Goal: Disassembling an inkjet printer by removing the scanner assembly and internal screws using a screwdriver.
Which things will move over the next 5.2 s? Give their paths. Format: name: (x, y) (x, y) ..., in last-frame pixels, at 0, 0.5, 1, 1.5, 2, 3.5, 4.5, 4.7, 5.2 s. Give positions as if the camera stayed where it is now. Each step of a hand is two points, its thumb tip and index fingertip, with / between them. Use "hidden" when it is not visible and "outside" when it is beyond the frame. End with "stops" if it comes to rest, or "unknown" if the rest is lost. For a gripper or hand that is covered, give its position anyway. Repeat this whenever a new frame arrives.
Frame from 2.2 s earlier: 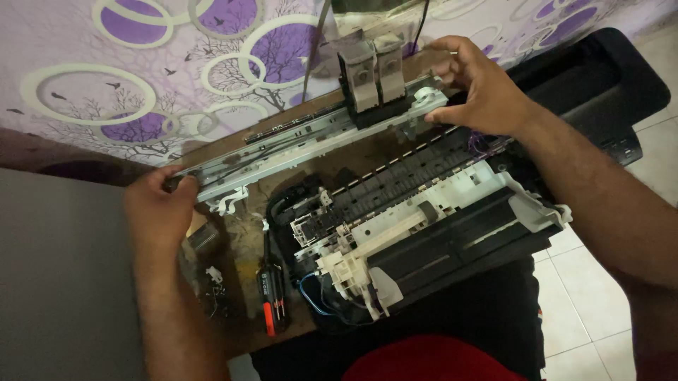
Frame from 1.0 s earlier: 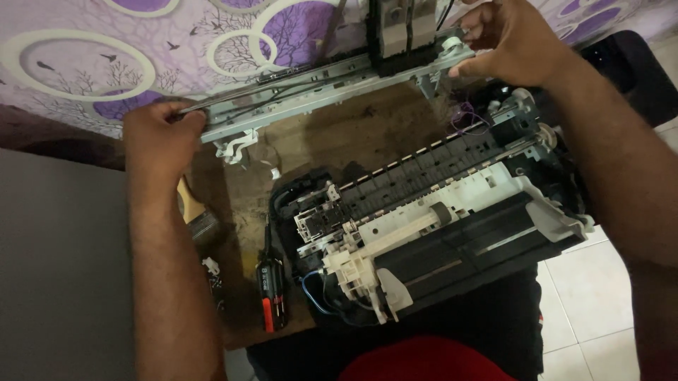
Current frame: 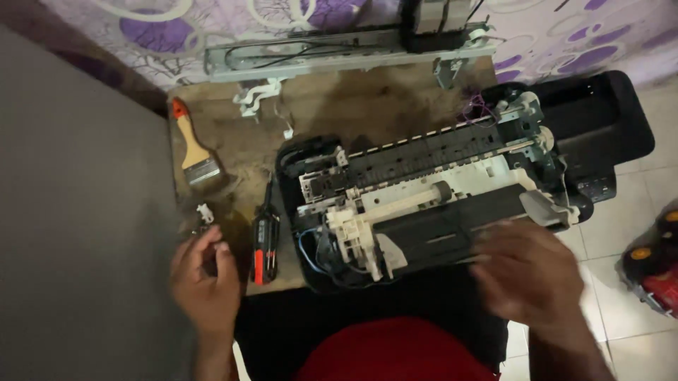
long grey ribbon cable: hidden (398, 283) (398, 283) (410, 281) (414, 291) (434, 280) (430, 266) (427, 265) (423, 261)
left hand: (216, 244)/(215, 226) (238, 245)/(231, 229) (355, 299)/(352, 292) (379, 302)/(375, 288) (394, 295)/(388, 314) (405, 294)/(403, 291) (397, 291)/(397, 280) (395, 293)/(397, 292) (404, 295)/(398, 289)
right hand: (470, 266)/(479, 258) (419, 244)/(424, 239) (438, 254)/(440, 251) (444, 268)/(454, 248) (420, 294)/(418, 280) (459, 276)/(453, 267) (488, 258)/(477, 253) (478, 261)/(473, 254) (475, 260)/(471, 257)

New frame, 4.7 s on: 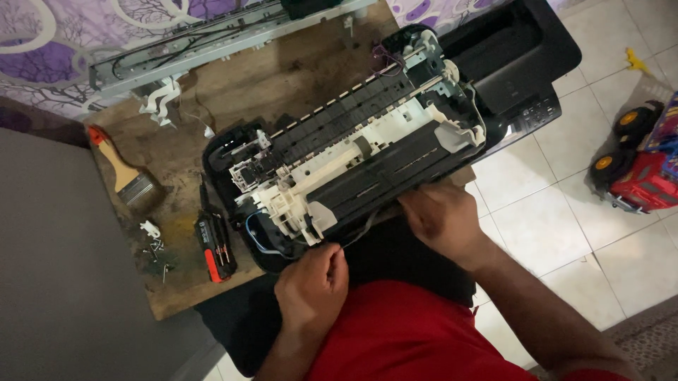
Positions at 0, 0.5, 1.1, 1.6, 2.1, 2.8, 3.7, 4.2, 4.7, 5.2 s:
open black printer base: (353, 151) (353, 151) (353, 151) (353, 151) (353, 151) (352, 155) (379, 162) (337, 168) stops
long grey ribbon cable: (371, 221) (372, 220) (376, 224) (373, 223) (411, 242) (391, 233) (391, 233) (391, 233) hidden hidden
small purple wire bundle: (382, 54) (382, 54) (382, 54) (382, 54) (382, 54) (382, 54) (382, 54) (382, 54) (367, 54) (334, 64)
left hand: (336, 253)/(339, 251) (350, 253)/(345, 250) (372, 266)/(364, 276) (363, 254)/(357, 267) (347, 300)/(349, 279) (276, 276)/(259, 278) (271, 224)/(262, 241) (236, 240)/(222, 260) (238, 242)/(228, 259) (239, 238)/(236, 252)
right hand: (406, 202)/(401, 197) (408, 203)/(405, 202) (400, 205)/(399, 207) (400, 201)/(400, 199) (435, 218)/(436, 214) (507, 136)/(502, 108) (543, 131)/(509, 141) (483, 58)/(456, 74) (365, 62)/(370, 63) (347, 78)/(322, 48)

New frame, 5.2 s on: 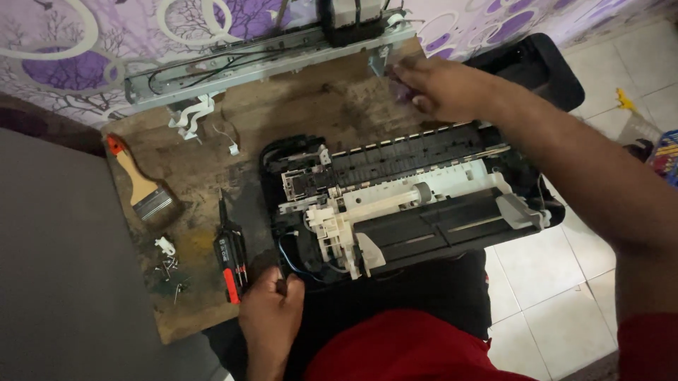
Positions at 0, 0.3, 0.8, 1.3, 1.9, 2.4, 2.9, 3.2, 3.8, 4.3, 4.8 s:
black and red multi-bit screwdriver: (231, 262) (231, 262) (231, 262) (231, 262) (231, 262) (231, 262) (231, 262) (231, 262) (231, 262) (231, 262) (246, 265)
small purple wire bundle: (400, 87) (410, 86) (426, 85) (423, 82) (410, 85) (407, 79) (404, 73) (397, 71) (417, 58) stops
left hand: (292, 277)/(286, 293) (293, 278)/(282, 300) (291, 278)/(286, 292) (291, 277)/(281, 297) (292, 278)/(281, 298) (293, 278)/(286, 295) (291, 278)/(279, 299) (292, 278)/(284, 295) (293, 275)/(287, 294) (264, 276)/(259, 277) (255, 290)/(240, 271)
right hand: (420, 102)/(393, 70) (422, 106)/(400, 58) (431, 81)/(429, 87) (438, 71)/(429, 57) (417, 71)/(404, 67) (406, 85)/(425, 92) (414, 67)/(417, 63) (408, 63)/(410, 69) (529, 63)/(533, 58) (604, 154)/(538, 153) (551, 144)/(506, 141)

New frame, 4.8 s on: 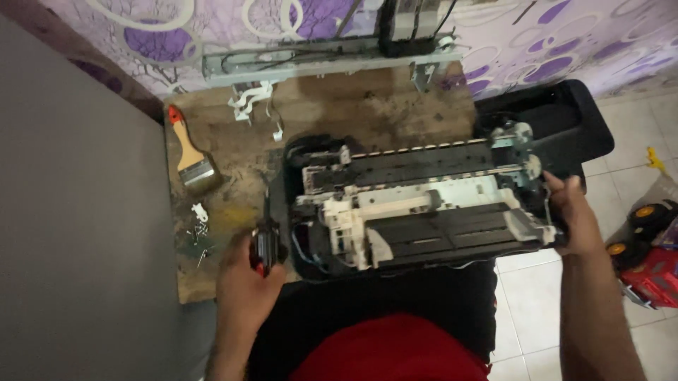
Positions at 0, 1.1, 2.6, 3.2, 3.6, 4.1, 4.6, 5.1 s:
open black printer base: (422, 202) (397, 204) (407, 206) stops
black and red multi-bit screwdriver: (264, 248) outside outside outside outside (437, 346) (441, 362) (447, 343)
left hand: (274, 266)/(263, 247) outside/(266, 368) outside/(455, 379) outside (390, 341)/(414, 345) (373, 305)/(389, 276) (390, 318)/(381, 290) (391, 332)/(390, 285)
right hand: (576, 176)/(532, 170) (566, 174)/(517, 167) (586, 184)/(543, 174) (585, 185)/(545, 175) (579, 185)/(542, 174) (664, 239)/outside (438, 378)/(432, 344) (417, 355)/(423, 302)

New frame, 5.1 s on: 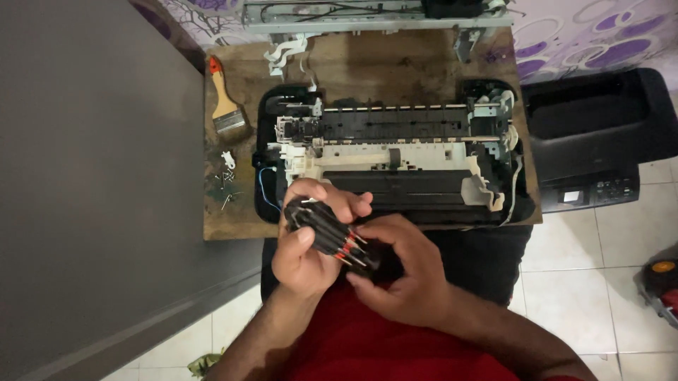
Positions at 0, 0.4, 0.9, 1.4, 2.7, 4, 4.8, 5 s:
black and red multi-bit screwdriver: (334, 235) (379, 231) (418, 224) (414, 223) (410, 213) (419, 230) (288, 132) (268, 117)
left hand: (309, 231)/(324, 201) (355, 240)/(363, 217) (399, 247)/(403, 233) (413, 244)/(404, 220) (395, 222)/(393, 221) (400, 278)/(401, 266) (221, 80)/(221, 79) (235, 82)/(222, 83)
right hand: (349, 273)/(361, 230) (393, 248)/(417, 207) (427, 239)/(458, 189) (427, 230)/(453, 185) (410, 233)/(420, 179) (439, 229)/(437, 196) (443, 286)/(425, 259) (490, 288)/(470, 262)

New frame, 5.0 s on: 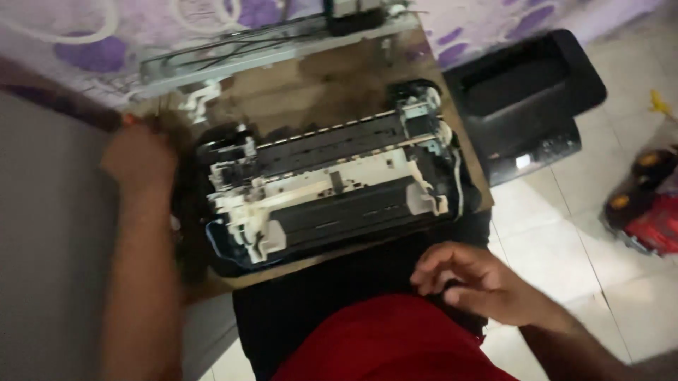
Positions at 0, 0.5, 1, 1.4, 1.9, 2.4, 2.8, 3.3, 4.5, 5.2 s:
black and red multi-bit screwdriver: (194, 168) (150, 143) (158, 170) stops
long grey ribbon cable: (461, 190) (461, 190) (468, 205) (466, 208) (469, 204) (512, 211) (596, 180) (607, 127) (559, 211) (538, 155)
left hand: (156, 135)/(143, 140) (170, 148)/(138, 137) (168, 206)/(157, 184) (415, 310)/(417, 271) (441, 272)/(438, 228) (479, 263)/(498, 220) (472, 155)/(495, 119) (485, 137)/(480, 152) (451, 155)/(485, 134) (473, 148)/(481, 135)
right hand: (444, 293)/(422, 270) (461, 240)/(458, 232) (450, 223)/(452, 241) (452, 225)/(456, 226) (447, 226)/(457, 225) (444, 272)/(438, 245) (538, 218)/(514, 214) (638, 150)/(649, 127) (490, 157)/(495, 180) (564, 177)/(538, 159)

